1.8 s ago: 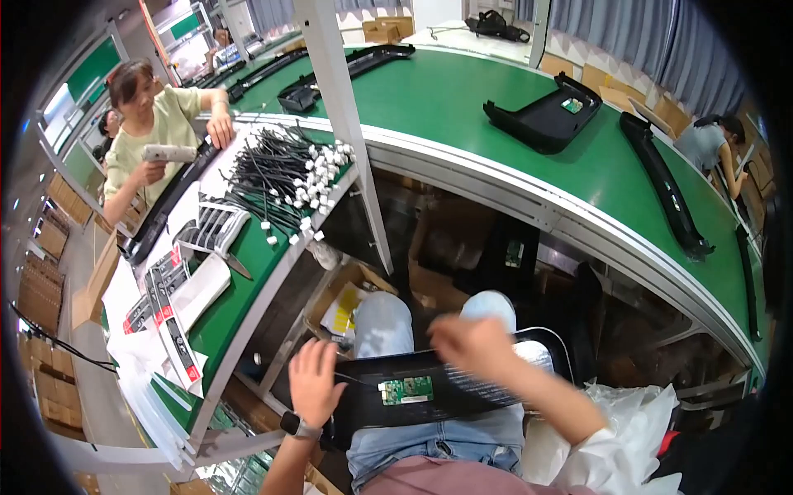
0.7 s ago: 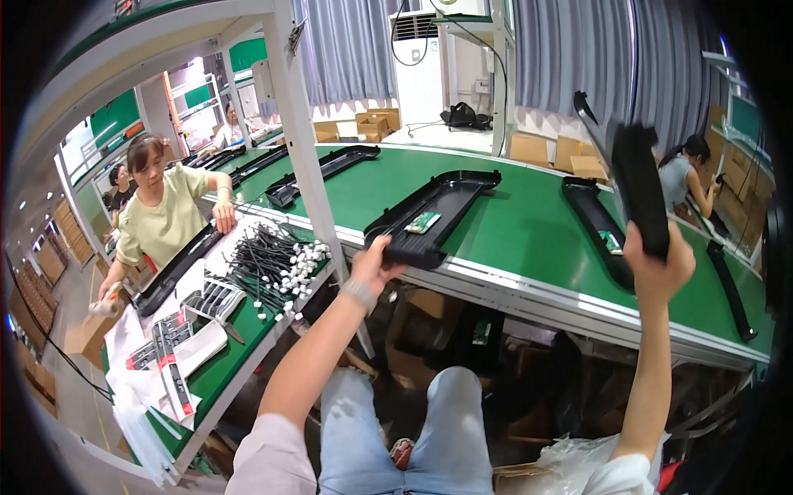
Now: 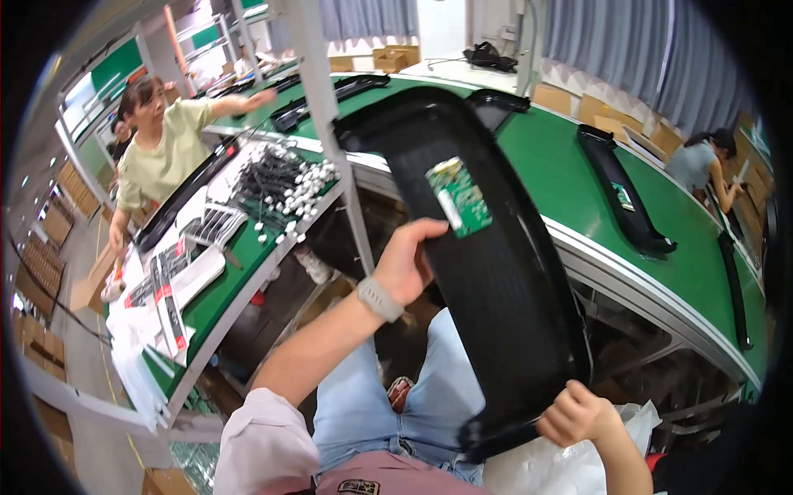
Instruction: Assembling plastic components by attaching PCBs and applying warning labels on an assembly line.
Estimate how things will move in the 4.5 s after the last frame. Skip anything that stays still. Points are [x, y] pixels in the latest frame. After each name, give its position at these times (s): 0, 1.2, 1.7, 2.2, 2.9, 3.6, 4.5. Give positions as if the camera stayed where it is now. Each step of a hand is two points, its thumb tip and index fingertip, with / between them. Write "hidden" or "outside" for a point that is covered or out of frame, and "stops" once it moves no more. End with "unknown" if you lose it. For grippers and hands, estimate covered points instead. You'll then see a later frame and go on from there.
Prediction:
black plastic panel with green PCB: [489, 266] [354, 365] [359, 373] [358, 363] [401, 383] [405, 381] [383, 377]
black cable with white connectors: hidden [285, 171] [276, 268] [355, 359] [292, 372] [340, 351] [318, 364]
backing sheet of red and black warning labels: [167, 309] [167, 309] [167, 309] [167, 309] [167, 309] [167, 309] [220, 303]
left hand: [441, 223]/[455, 219] [300, 361]/[312, 361] [254, 271]/[276, 285] [337, 363]/[336, 349] [345, 381]/[345, 375] [347, 367]/[349, 353] [218, 317]/[214, 292]
right hand: [552, 417]/[563, 418] [266, 158]/[273, 162] [360, 384]/[350, 364] [355, 350]/[365, 356] [398, 379]/[403, 368] [394, 377]/[395, 365] [239, 318]/[224, 306]

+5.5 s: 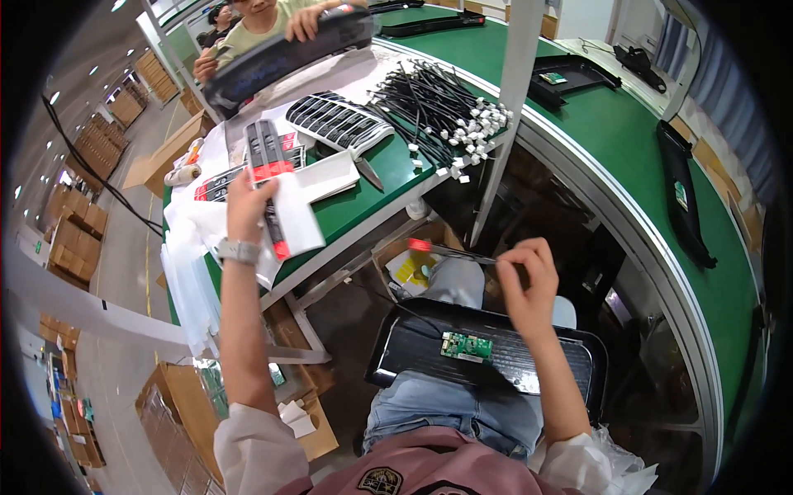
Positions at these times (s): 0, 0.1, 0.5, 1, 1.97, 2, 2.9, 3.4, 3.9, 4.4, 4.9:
black plastic panel with green PCB: [487, 355] [487, 355] [483, 345] [494, 352] [486, 355] [485, 355] [486, 355] [502, 353] [508, 348] [723, 266] [704, 217]
black plastic panel with green PCB: [682, 194] [682, 194] [682, 194] [682, 194] [682, 194] [682, 194] [682, 194] [682, 194] [682, 194] [682, 194] [659, 119]
backing sheet of red and black warning labels: [278, 186] [258, 189] [264, 190] stops
red and black warning label: [452, 252] [486, 256] [536, 291] [477, 353] [452, 354] [451, 355] [449, 355] [451, 350] [459, 327] hidden hidden
left hand: [278, 181]/[273, 169] [253, 188]/[230, 169] [425, 278]/[416, 262] [434, 334]/[438, 329] [421, 347]/[405, 350] [421, 348]/[404, 350] [416, 350]/[388, 348] [422, 344]/[399, 343] [389, 302]/[379, 308] [388, 275]/[387, 299] [401, 289]/[400, 307]
right hand: [501, 266]/[504, 260] [513, 293]/[523, 264] [551, 333]/[553, 301] [533, 364]/[537, 350] [491, 354]/[498, 355] [491, 354]/[498, 355] [488, 355]/[495, 356] [459, 375]/[446, 342] [613, 373]/[612, 349] [721, 327]/[723, 324] [626, 173]/[634, 152]

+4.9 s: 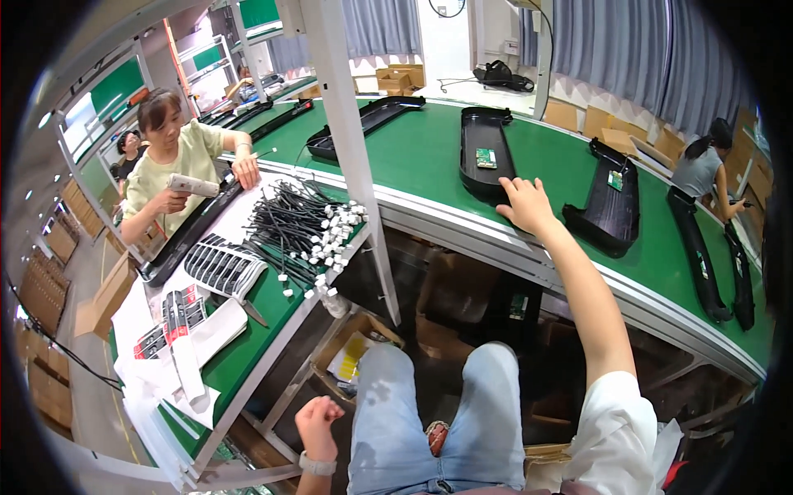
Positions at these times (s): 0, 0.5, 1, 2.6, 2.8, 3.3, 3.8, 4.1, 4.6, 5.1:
black plastic panel with green PCB: [486, 155] [437, 217] [436, 415] [407, 443] [407, 443] [432, 438] [438, 439] [444, 438] [428, 436] [438, 434]
black cable with white connectors: hidden hidden hidden [379, 418] [387, 433] [330, 455] [320, 437] [336, 429] [332, 437] [332, 437]
backing sheet of red and black warning labels: [181, 343] [181, 343] [181, 343] [181, 343] [181, 343] [181, 343] [181, 343] [181, 343] [192, 346] [267, 367]
left hand: [325, 399]/[329, 414] [443, 281]/[412, 261] [321, 435]/[337, 399] [381, 428]/[368, 431] [384, 440]/[374, 439] [382, 453]/[386, 446] [382, 449]/[385, 442] [392, 444]/[396, 435] [185, 344]/[173, 344] [277, 401]/[264, 380]
right hand: [505, 202]/[505, 179] [465, 320]/[469, 310] outside/[416, 492] [393, 419]/[394, 413] [394, 429]/[405, 433] [402, 449]/[406, 445] [427, 436]/[433, 422] [431, 436]/[438, 420] [418, 428]/[419, 416] [280, 391]/[263, 381]

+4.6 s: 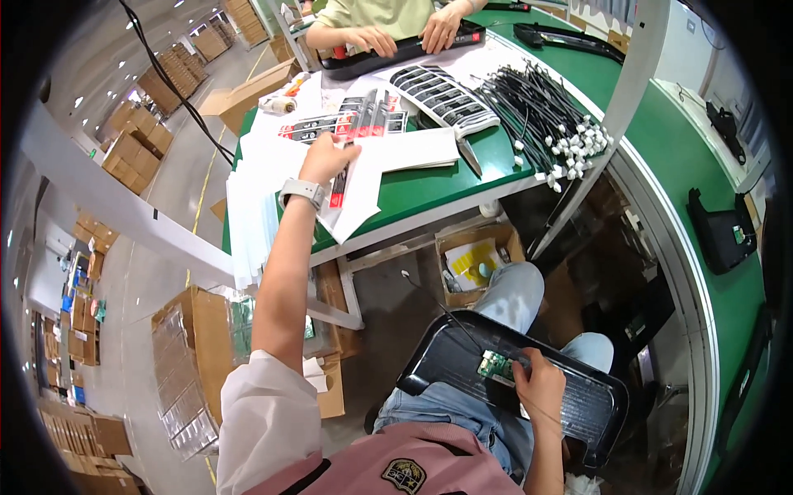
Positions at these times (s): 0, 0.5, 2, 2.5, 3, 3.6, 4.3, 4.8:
black plastic panel with green PCB: [514, 377] [520, 382] [520, 382] [536, 372] [527, 386] [520, 397] [518, 399] [535, 400]
black cable with white connectors: [444, 312] [444, 312] [444, 312] [396, 296] [434, 360] hidden hidden hidden
backing sheet of red and black warning labels: [357, 155] [494, 215] [355, 141] [381, 134] stops
red and black warning label: hidden [472, 239] [584, 272] [603, 322] [508, 376] [496, 377] [492, 381] [490, 372]
left hand: [355, 148]/[338, 143] [475, 256]/[473, 226] [330, 121]/[316, 121] [495, 305]/[490, 308] [475, 339]/[483, 339] [473, 354]/[454, 348] [459, 358]/[442, 348] [467, 347]/[452, 338]
right hand: [519, 364]/[527, 354] [496, 248]/[499, 226] [566, 332]/[588, 302] [592, 386]/[611, 360] [550, 398]/[555, 394] [529, 391]/[537, 396] [524, 392]/[531, 398] [488, 401]/[502, 365]

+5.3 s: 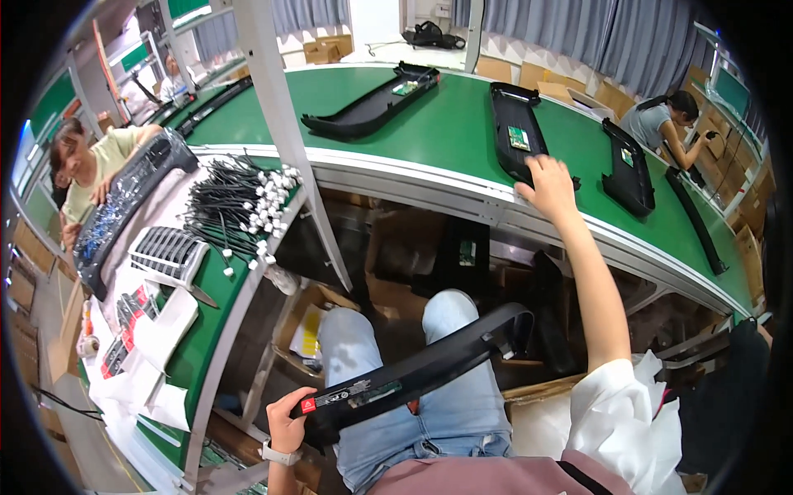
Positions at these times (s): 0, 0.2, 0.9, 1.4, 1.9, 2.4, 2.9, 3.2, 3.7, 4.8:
black plastic panel with green PCB: [415, 377] [390, 351] [492, 133] [463, 128] stops
black plastic panel with green PCB: [519, 134] [512, 129] [606, 127] [481, 235] [403, 381] [387, 391] [387, 391] [387, 391] [387, 391] [395, 385]
black cable with white connectors: hidden hidden [465, 184] [440, 182] [396, 179] stops
black cable with white connectors: hidden hidden hidden hidden [212, 247] [216, 197] [222, 214] [191, 318] [294, 383] [287, 412]
left hand: [304, 414]/[309, 394] [278, 417]/[277, 399] [478, 104]/[471, 116] [409, 283]/[421, 237] [370, 372]/[371, 356] [293, 363]/[297, 359] [213, 271]/[228, 263] [162, 283]/[188, 273] [320, 386]/[312, 384] [347, 411]/[344, 407]
right hand: [518, 187]/[523, 165] [518, 160]/[527, 147] [602, 250]/[622, 243] [461, 430]/[435, 418] [248, 243]/[241, 238] [228, 184]/[239, 180] [240, 185]/[245, 183] [284, 303]/[275, 292] [332, 377]/[338, 368] [387, 387]/[383, 372]

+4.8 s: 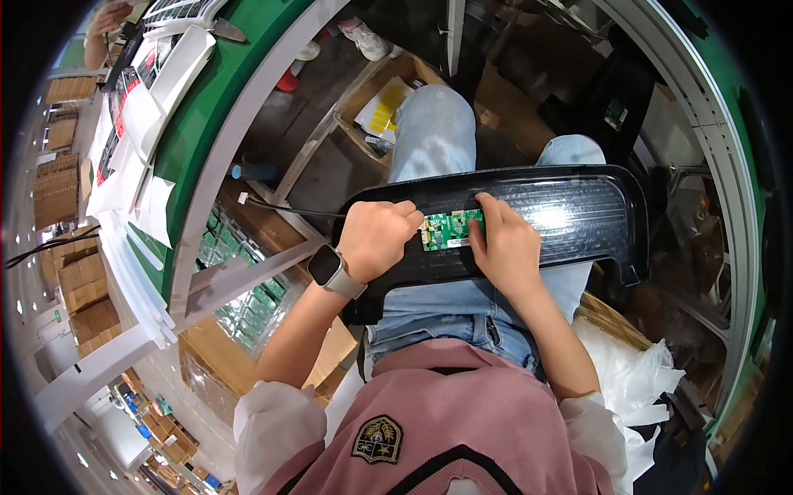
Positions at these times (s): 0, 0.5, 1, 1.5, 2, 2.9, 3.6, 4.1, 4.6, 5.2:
black plastic panel with green PCB: [489, 228] [482, 235] [470, 242] [479, 297] [479, 297] [479, 297] [512, 236] [470, 266] [458, 245] [450, 246]
black cable with white connectors: [325, 214] [370, 228] [265, 294] [265, 294] [265, 294] [265, 294] [263, 254] hidden hidden hidden
backing sheet of red and black warning labels: [136, 109] [136, 109] [162, 85] [310, 95] [409, 151] [178, 116] [142, 126] stops
red and black warning label: hidden hidden hidden [279, 90] [413, 166] [538, 79] [536, 155] [430, 240] [413, 244] [409, 253]
left hand: [408, 230]/[407, 225] [433, 232]/[432, 215] [140, 89]/[116, 108] [247, 211]/[190, 108] [384, 203]/[377, 124] [125, 70]/[114, 79] [386, 195]/[380, 178] [353, 236]/[363, 224] [360, 231]/[341, 243] [362, 240]/[340, 252]
right hand: [475, 221]/[481, 199] [471, 225]/[479, 201] [458, 204]/[457, 181] [409, 6]/outside [452, 182]/[421, 104] [539, 113]/[551, 74] [577, 237]/[579, 212] [515, 257]/[520, 250] [471, 248]/[487, 250] [463, 257]/[478, 263]

